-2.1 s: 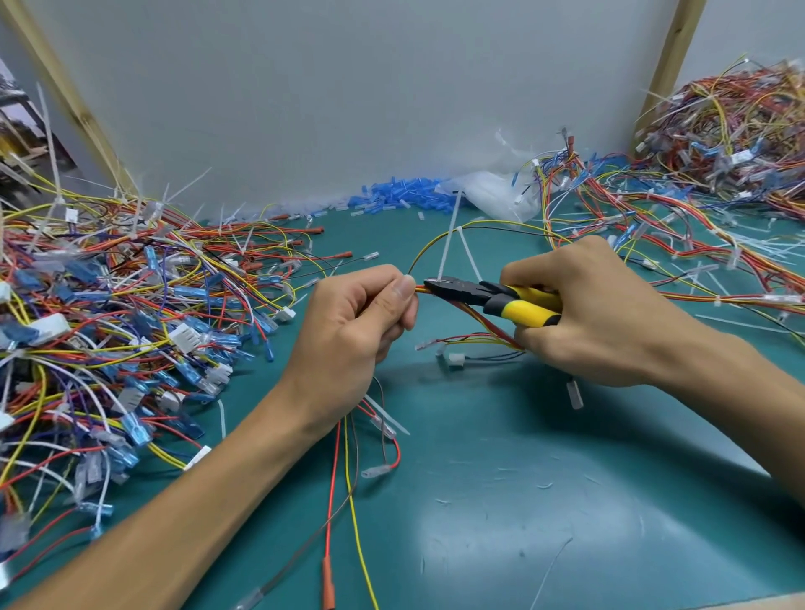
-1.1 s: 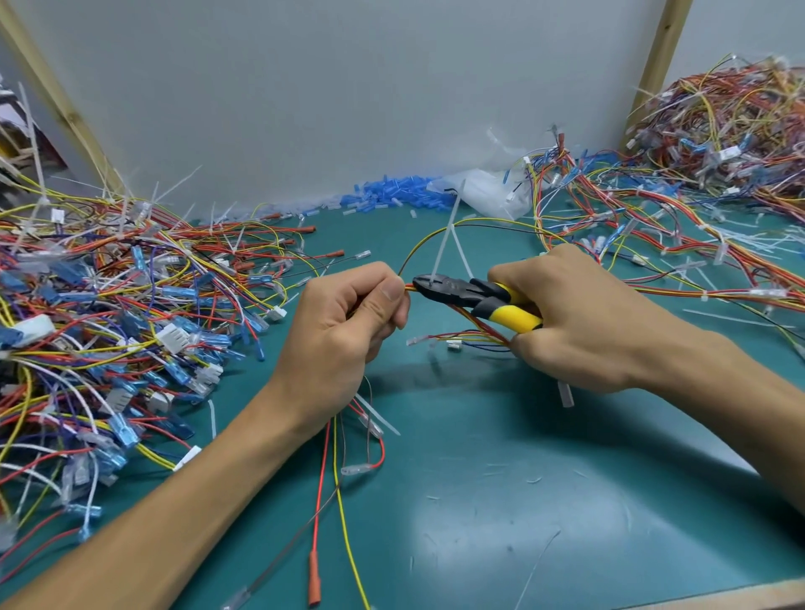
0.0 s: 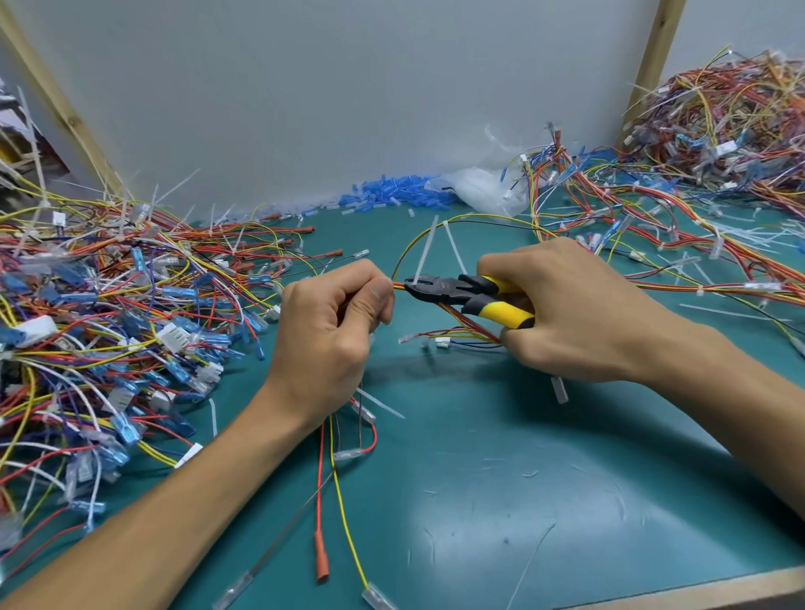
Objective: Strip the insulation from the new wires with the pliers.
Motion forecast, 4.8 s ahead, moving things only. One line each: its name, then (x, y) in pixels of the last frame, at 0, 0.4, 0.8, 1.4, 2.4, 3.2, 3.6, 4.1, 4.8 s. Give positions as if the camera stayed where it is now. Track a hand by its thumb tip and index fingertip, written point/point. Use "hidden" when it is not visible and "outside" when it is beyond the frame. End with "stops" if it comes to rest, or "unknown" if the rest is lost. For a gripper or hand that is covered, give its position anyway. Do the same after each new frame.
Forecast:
yellow-handled cutting pliers: (482, 296) (477, 290) (475, 285) (476, 291) (476, 294) (488, 274) (506, 245) (492, 251) (516, 220)
multicolored wire harness: (449, 312) (448, 308) (443, 312) (443, 309) (441, 312) (445, 289) (450, 283) (458, 268) (446, 227)
left hand: (383, 277)/(378, 322) (381, 274)/(376, 320) (377, 276)/(376, 321) (380, 274)/(379, 320) (395, 281)/(392, 322) (385, 268)/(394, 300) (381, 274)/(413, 285) (402, 277)/(425, 284) (371, 271)/(390, 268)
right hand: (505, 322)/(527, 307) (492, 316)/(490, 276) (465, 319)/(456, 271) (476, 309)/(467, 293) (475, 312)/(482, 310) (502, 315)/(497, 305) (496, 278)/(501, 272) (474, 270)/(502, 285) (510, 235)/(516, 209)

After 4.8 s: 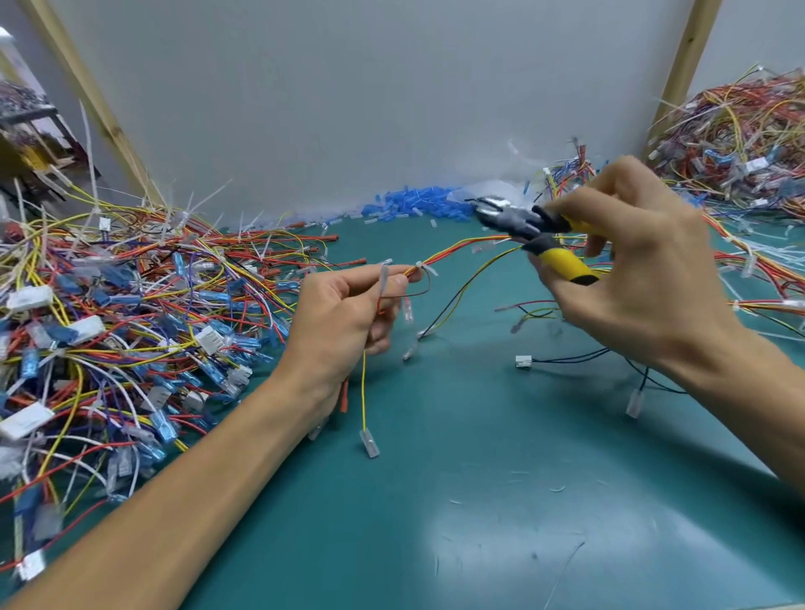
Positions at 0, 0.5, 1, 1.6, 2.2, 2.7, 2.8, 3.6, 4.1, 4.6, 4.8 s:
yellow-handled cutting pliers: (546, 235) (514, 275) (500, 303) (497, 310) (494, 308) (497, 321) (499, 321) (502, 315) stops
multicolored wire harness: (475, 240) (480, 253) (470, 306) (468, 314) (467, 316) (467, 322) (469, 323) (469, 318) (456, 315) stops
left hand: (399, 281)/(418, 278) (415, 292)/(433, 285) (419, 293)/(435, 294) (418, 289)/(426, 319) (414, 291)/(427, 316) (420, 297)/(431, 322) (420, 298)/(432, 323) (418, 293)/(423, 316) (415, 294)/(426, 317) stops
right hand: (540, 249)/(547, 224) (515, 295)/(521, 256) (477, 323)/(523, 331) (478, 330)/(508, 326) (468, 340)/(489, 315) (474, 345)/(518, 347) (480, 343)/(519, 348) (485, 350)/(526, 337) (501, 339)/(536, 340) (492, 343)/(524, 339) (499, 345)/(526, 345)

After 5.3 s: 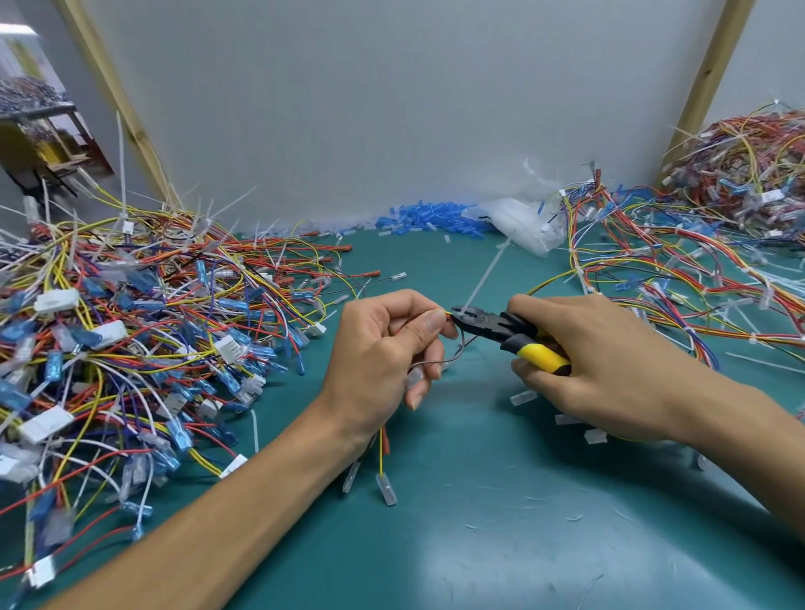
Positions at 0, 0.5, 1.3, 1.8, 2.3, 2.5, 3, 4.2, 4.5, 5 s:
yellow-handled cutting pliers: (519, 336) (525, 347) (529, 342) (527, 341) (523, 342) (527, 346) (522, 340) (524, 342) (524, 347) (524, 352)
left hand: (434, 314)/(444, 338) (441, 321)/(456, 347) (451, 318)/(462, 339) (437, 313)/(449, 337) (440, 320)/(453, 343) (441, 322)/(453, 346) (435, 309)/(449, 336) (444, 310)/(433, 357) (447, 312)/(448, 362) (450, 312)/(446, 361)
right hand: (513, 363)/(540, 352) (548, 387)/(549, 372) (549, 378)/(556, 366) (538, 364)/(552, 361) (517, 358)/(542, 360) (527, 360)/(548, 368) (508, 369)/(543, 358) (516, 371)/(545, 357) (511, 367)/(548, 370) (499, 371)/(549, 378)

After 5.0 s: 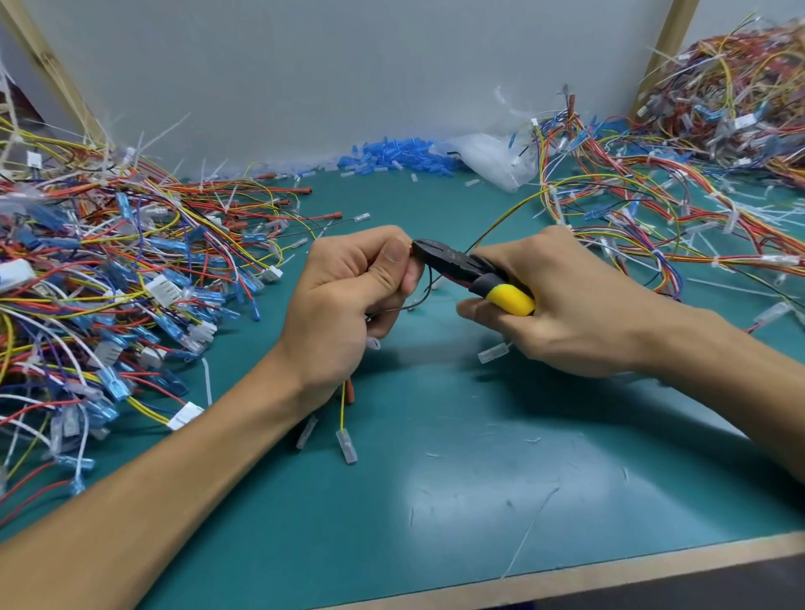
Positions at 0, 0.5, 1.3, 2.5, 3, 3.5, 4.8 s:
yellow-handled cutting pliers: (487, 280) (660, 136) (543, 183) (517, 220) (519, 219) (519, 199) (501, 256)
multicolored wire harness: (434, 280) (496, 287) (483, 302) (459, 340) (463, 337) (465, 323) (465, 322)
left hand: (406, 239)/(403, 291) (363, 251)/(373, 285) (444, 255)/(457, 232) (419, 239)/(425, 218) (439, 254)/(458, 275) (393, 236)/(415, 252) (408, 237)/(424, 251)
right hand: (462, 302)/(512, 306) (577, 146)/(604, 157) (501, 212)/(496, 219) (469, 259)/(465, 261) (453, 260)/(466, 249) (480, 221)/(525, 185) (477, 282)/(492, 275)

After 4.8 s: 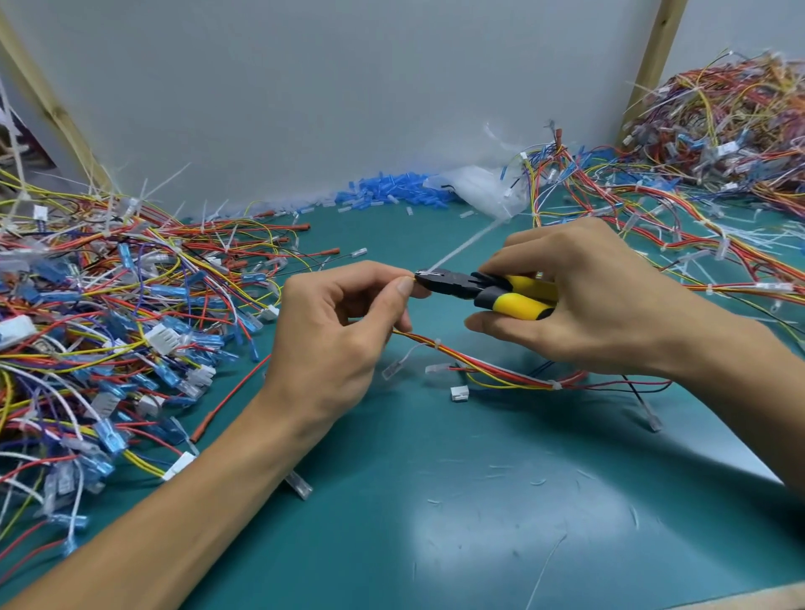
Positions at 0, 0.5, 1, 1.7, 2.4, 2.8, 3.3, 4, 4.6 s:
yellow-handled cutting pliers: (496, 292) (496, 292) (487, 305) (487, 287) (485, 280) (482, 279) (484, 281) (495, 292) (489, 292)
multicolored wire harness: (463, 360) (462, 364) (455, 365) (463, 362) (454, 367) (451, 367) (457, 365) (453, 375) (454, 384)
left hand: (403, 277)/(420, 290) (411, 283)/(428, 300) (433, 299)/(436, 302) (414, 284)/(427, 294) (395, 276)/(419, 299) (394, 274)/(418, 287) (408, 284)/(423, 299) (408, 286)/(435, 308) (403, 283)/(426, 305)
right hand: (473, 319)/(488, 310) (492, 302)/(497, 314) (468, 330)/(467, 318) (512, 314)/(521, 293) (496, 315)/(508, 297) (499, 305)/(499, 297) (504, 301)/(485, 282) (488, 318)/(528, 316) (473, 324)/(472, 331)

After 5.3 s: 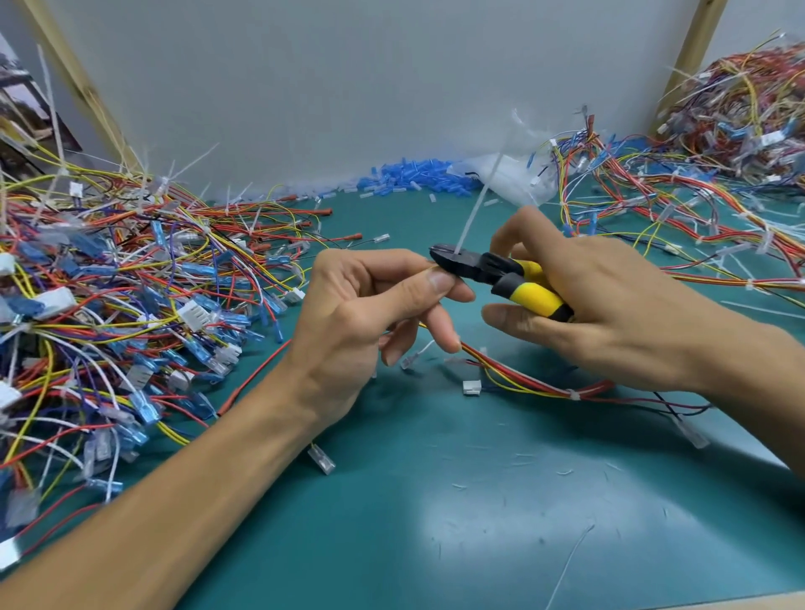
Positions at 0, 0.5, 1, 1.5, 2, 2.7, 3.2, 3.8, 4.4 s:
yellow-handled cutting pliers: (513, 279) (516, 287) (512, 294) (512, 293) (499, 272) (489, 270) (484, 289) (483, 292) (478, 285)
multicolored wire harness: (492, 365) (491, 362) (495, 359) (495, 359) (484, 341) (483, 340) (480, 343) stops
left hand: (440, 273)/(459, 297) (444, 274)/(462, 295) (442, 282)/(460, 303) (441, 279)/(455, 298) (426, 272)/(444, 283) (423, 269)/(441, 280) (422, 273)/(438, 288) stops
right hand: (485, 312)/(507, 276) (497, 314)/(542, 311) (519, 316)/(534, 316) (491, 315)/(538, 322) (485, 300)/(505, 284) (484, 286)/(509, 279) (502, 316)/(497, 308) (506, 327)/(506, 306) (506, 308)/(514, 295)

